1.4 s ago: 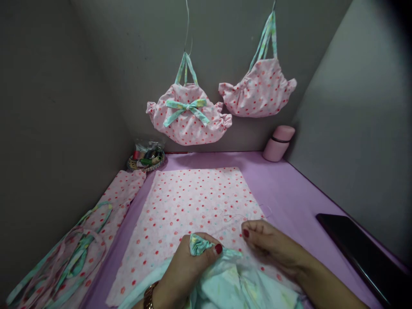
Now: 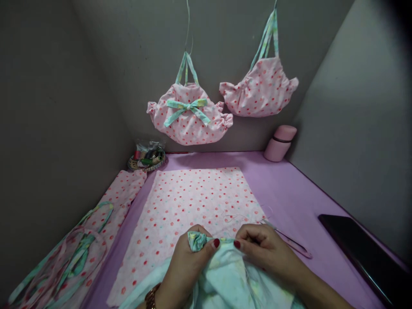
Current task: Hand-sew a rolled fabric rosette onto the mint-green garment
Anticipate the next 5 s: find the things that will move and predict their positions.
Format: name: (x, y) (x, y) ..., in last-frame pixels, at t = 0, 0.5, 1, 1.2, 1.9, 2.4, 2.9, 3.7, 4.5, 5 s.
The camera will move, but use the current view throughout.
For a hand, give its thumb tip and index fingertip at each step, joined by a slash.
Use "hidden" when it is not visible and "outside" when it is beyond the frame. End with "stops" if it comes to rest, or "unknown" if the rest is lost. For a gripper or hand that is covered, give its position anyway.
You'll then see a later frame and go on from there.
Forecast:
mint-green garment with fabric rosette: (224, 275) (225, 277) (221, 275) (220, 275) (220, 277) (221, 279) (222, 283) stops
sewing needle with thread: (236, 237) (232, 241) (225, 239) (222, 243) (222, 243) (223, 247) (220, 246) (221, 243) (224, 245) (226, 250)
left hand: (221, 239)/(209, 247) (222, 242)/(206, 248) (217, 237)/(203, 242) (216, 238)/(202, 243) (216, 238)/(203, 243) (213, 242)/(208, 246) (214, 248)/(211, 257) (216, 243)/(209, 249) (219, 243)/(205, 241) (221, 249)/(208, 243)
right hand: (231, 242)/(240, 255) (230, 246)/(239, 260) (234, 241)/(228, 251) (230, 245)/(223, 257) (228, 249)/(214, 240) (229, 249)/(216, 251) (223, 248)/(221, 260) (225, 246)/(221, 256) (227, 248)/(224, 258) (230, 254)/(227, 266)

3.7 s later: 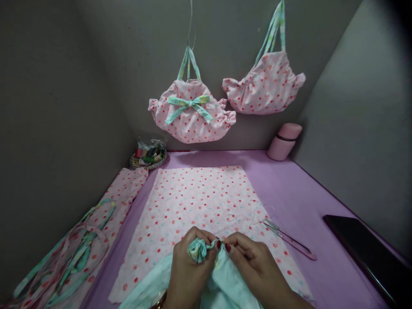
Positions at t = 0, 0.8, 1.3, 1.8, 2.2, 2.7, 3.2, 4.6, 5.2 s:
mint-green garment with fabric rosette: (223, 282) (223, 281) (224, 283) (226, 286) (224, 283) (222, 282) (221, 279) (224, 282) (222, 292)
sewing needle with thread: (223, 243) (226, 245) (228, 250) (230, 257) (226, 251) (225, 250) (222, 245) (219, 237) hidden
left hand: (218, 242)/(211, 249) (221, 243)/(206, 240) (223, 249)/(210, 243) (228, 255)/(213, 248) (224, 249)/(208, 242) (222, 246)/(206, 239) (221, 243)/(205, 239) (222, 241)/(207, 241) (222, 260)/(218, 254)
right hand: (227, 246)/(223, 256) (229, 248)/(226, 258) (232, 255)/(229, 266) (234, 260)/(233, 273) (230, 256)/(225, 268) (227, 255)/(225, 267) (224, 250)/(228, 271) (223, 242)/(226, 248) (230, 266)/(217, 267)

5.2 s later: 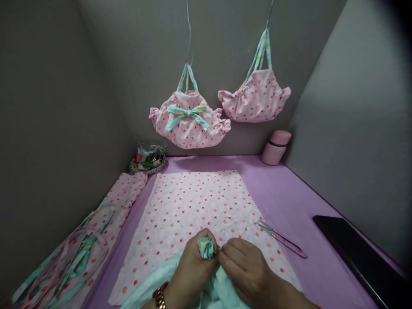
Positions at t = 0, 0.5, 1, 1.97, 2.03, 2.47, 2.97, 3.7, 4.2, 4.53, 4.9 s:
mint-green garment with fabric rosette: (219, 287) (222, 294) (185, 278) (192, 263) (193, 263) (197, 264) (196, 268) (199, 269) (198, 268) (195, 267) (195, 264)
sewing needle with thread: hidden hidden (181, 230) (259, 161) (234, 173) (199, 232) (251, 178) (215, 203) (235, 184) (201, 241) (200, 235)
left hand: (219, 258)/(215, 252) (215, 260)/(215, 256) (185, 236)/(180, 233) (192, 236)/(181, 239) (192, 236)/(181, 239) (195, 239)/(184, 241) (197, 244)/(185, 246) (198, 249)/(186, 250) (197, 245)/(185, 247) (192, 238)/(180, 241) (191, 235)/(179, 236)
right hand: (226, 261)/(214, 264) (225, 269)/(212, 268) (189, 232)/(185, 242) (259, 155)/(255, 154) (234, 171)/(233, 173) (199, 235)/(201, 241) (248, 179)/(249, 181) (215, 206)/(217, 210) (234, 185)/(235, 186) (201, 245)/(205, 255) (202, 232)/(207, 236)

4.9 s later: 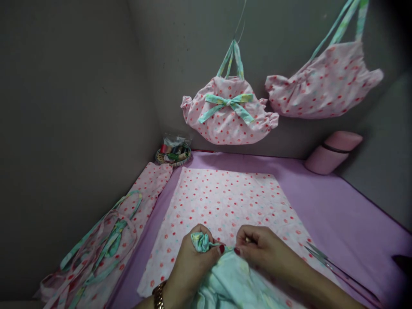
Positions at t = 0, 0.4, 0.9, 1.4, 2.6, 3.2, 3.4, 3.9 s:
mint-green garment with fabric rosette: (230, 282) (224, 288) (225, 287) (226, 287) (229, 285) (232, 292) (231, 296) (230, 298)
sewing needle with thread: (234, 246) (232, 242) (231, 253) (230, 252) (230, 255) (231, 259) (230, 261) (230, 256)
left hand: (226, 246)/(210, 243) (225, 245)/(210, 246) (224, 246)/(209, 244) (225, 246)/(210, 244) (226, 248)/(214, 248) (222, 257)/(221, 262) (221, 263)/(223, 270) (224, 254)/(218, 259)
right hand: (237, 243)/(242, 250) (236, 246)/(236, 262) (237, 261)/(224, 256) (239, 264)/(224, 255) (239, 261)/(230, 241) (238, 265)/(226, 265) (238, 266)/(227, 270) (234, 262)/(225, 269)

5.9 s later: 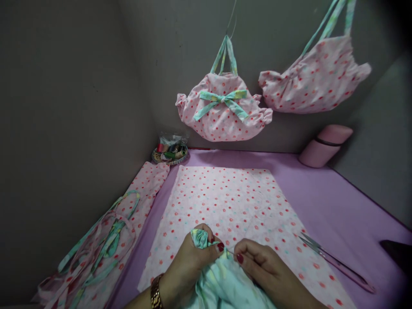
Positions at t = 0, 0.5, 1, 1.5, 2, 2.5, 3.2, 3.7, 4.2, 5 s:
mint-green garment with fabric rosette: (225, 285) (228, 291) (230, 298) (252, 299) (250, 301) (248, 297) (252, 302) (251, 301) (250, 301) (239, 290)
sewing needle with thread: (230, 252) (232, 257) (228, 256) (251, 227) (342, 207) (248, 260) (300, 202) (289, 207) (248, 265) (250, 252)
left hand: (227, 246)/(210, 242) (235, 254)/(216, 249) (237, 262)/(220, 255) (242, 288)/(231, 277) (244, 277)/(228, 265) (245, 279)/(228, 266) (246, 282)/(229, 268) (246, 283)/(229, 269) (247, 282)/(228, 270) (233, 254)/(216, 250)
right hand: (236, 255)/(238, 268) (232, 257)/(236, 267) (235, 259)/(232, 270) (249, 230)/(252, 237) (327, 199)/(340, 210) (247, 266)/(253, 277) (299, 210)/(302, 206) (288, 213)/(290, 214) (247, 272)/(249, 279) (246, 255)/(250, 263)

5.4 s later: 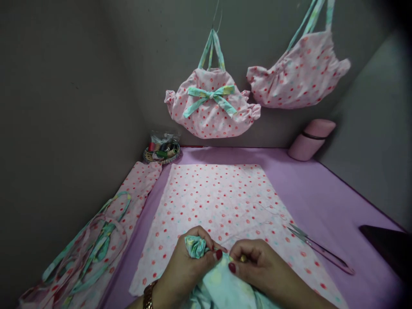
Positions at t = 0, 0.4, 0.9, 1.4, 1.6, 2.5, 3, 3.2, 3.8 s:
sewing needle with thread: (229, 257) (225, 252) (231, 247) (231, 249) (232, 247) (226, 262) (228, 262) (230, 254) (229, 257)
left hand: (224, 250)/(211, 249) (224, 250)/(210, 246) (224, 250)/(210, 246) (231, 264)/(213, 252) (233, 267)/(216, 254) (225, 256)/(210, 248) (230, 265)/(212, 251) stops
right hand: (224, 267)/(231, 271) (226, 259)/(228, 260) (236, 249)/(229, 258) (228, 246)/(235, 264) (230, 244)/(237, 261) (233, 264)/(230, 270) (233, 261)/(233, 272) (228, 254)/(235, 265) (231, 258)/(229, 267)

